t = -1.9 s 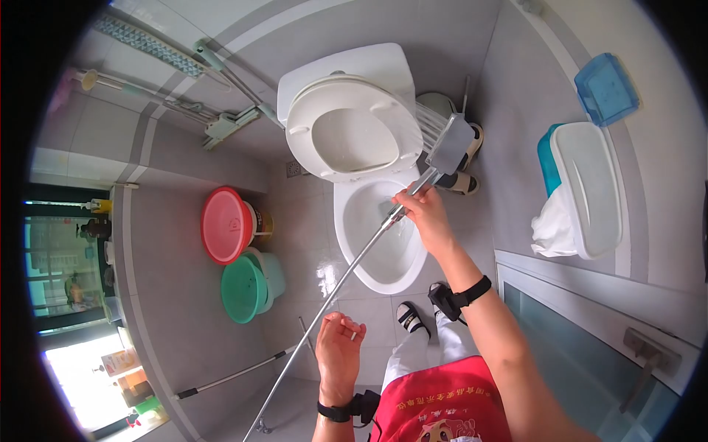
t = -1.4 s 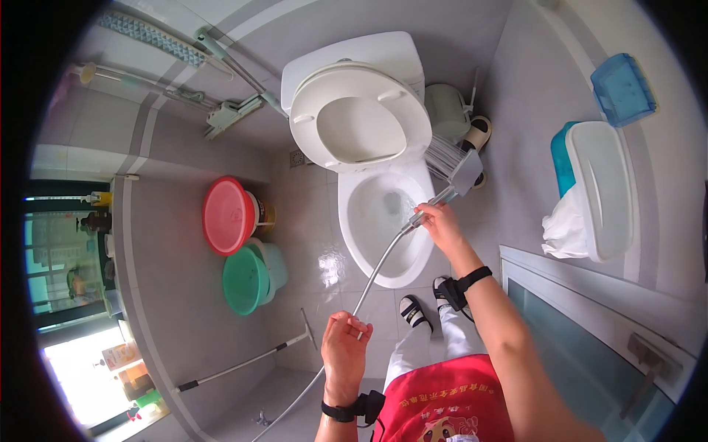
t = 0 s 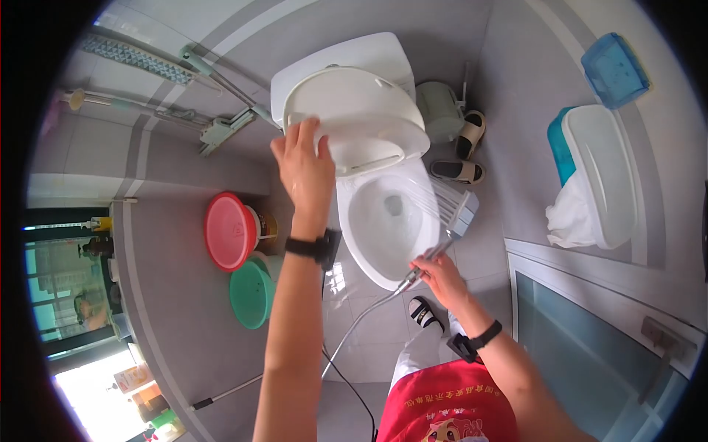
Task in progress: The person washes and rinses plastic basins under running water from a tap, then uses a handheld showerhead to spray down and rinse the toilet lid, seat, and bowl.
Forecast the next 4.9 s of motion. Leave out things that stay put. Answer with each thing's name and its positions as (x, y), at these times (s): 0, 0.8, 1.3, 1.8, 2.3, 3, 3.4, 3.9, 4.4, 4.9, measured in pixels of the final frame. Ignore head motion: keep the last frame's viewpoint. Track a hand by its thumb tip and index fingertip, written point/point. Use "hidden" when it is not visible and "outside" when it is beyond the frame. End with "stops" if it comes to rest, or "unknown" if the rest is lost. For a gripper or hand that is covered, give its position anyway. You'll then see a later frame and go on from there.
square chrome handheld showerhead: (462, 218) (472, 257) (461, 196) (435, 199) (397, 227) (413, 285) (434, 298) (436, 298) (466, 269) (469, 219)
white toilet seat: (356, 144) (389, 230) stops
left hand: (324, 141)/(316, 123) (397, 294)/(410, 280) (401, 284)/(419, 268) (394, 276)/(385, 256) (328, 352)/(322, 350) (351, 409)/(346, 405) (358, 410)/(355, 405) (357, 407)/(354, 402) (363, 401)/(360, 395) (367, 399)/(364, 393)
right hand: (418, 260)/(423, 257) (441, 296)/(446, 287) (432, 247)/(440, 243) (415, 252)/(418, 242) (384, 280)/(383, 274) (409, 329)/(410, 325) (424, 339)/(426, 334) (424, 338)/(427, 334) (450, 311)/(456, 304) (445, 260)/(451, 257)

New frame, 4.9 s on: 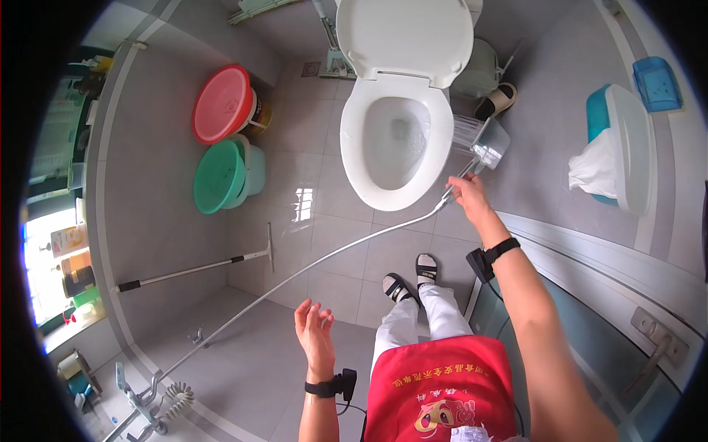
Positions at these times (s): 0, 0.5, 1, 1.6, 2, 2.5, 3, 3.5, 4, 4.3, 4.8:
square chrome handheld showerhead: (489, 146) (494, 133) (471, 194) (439, 216) (440, 213) (441, 215) (423, 213) (396, 163) (410, 103) (411, 104) (397, 177)
left hand: (314, 308)/(311, 301) (319, 308)/(316, 301) (320, 310)/(317, 302) (322, 311)/(319, 305) (324, 311)/(322, 304) (321, 305)/(318, 297) (304, 298)/(301, 290) (275, 294)/(274, 286) (269, 290)/(270, 283) (271, 290)/(271, 282) (289, 292)/(288, 284)
right hand: (450, 177)/(457, 177) (456, 162)/(461, 162) (437, 228)/(442, 225) (412, 259)/(416, 254) (415, 253)/(419, 250) (411, 254)/(415, 250) (395, 257)/(399, 252) (368, 206)/(370, 199) (373, 136)/(377, 137) (375, 140)/(380, 138) (371, 222)/(375, 216)

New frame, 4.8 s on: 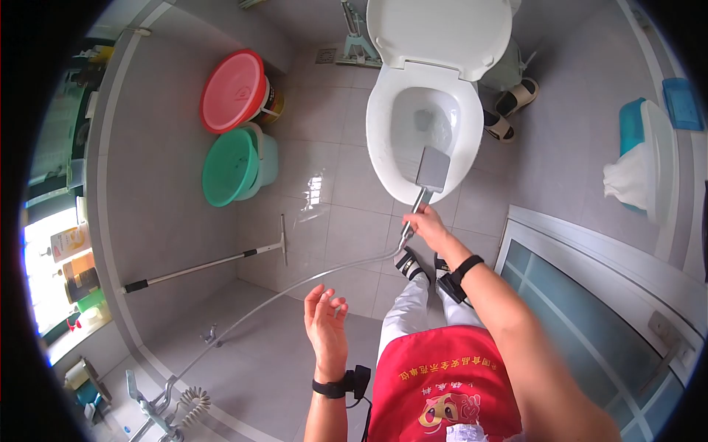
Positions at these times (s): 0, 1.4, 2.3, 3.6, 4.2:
square chrome handheld showerhead: (431, 172) (519, 136) (437, 144) (555, 142) (534, 156)
white toilet seat: (425, 135) (425, 135) (425, 135) (454, 92) (457, 18)
left hand: (325, 297)/(322, 287) (367, 269)/(366, 260) (351, 189)/(372, 204) (396, 98)/(409, 115) outside
right hand: (404, 218)/(408, 212) (482, 168)/(485, 166) (410, 188)/(413, 183) (516, 165)/(524, 163) (492, 177)/(501, 174)

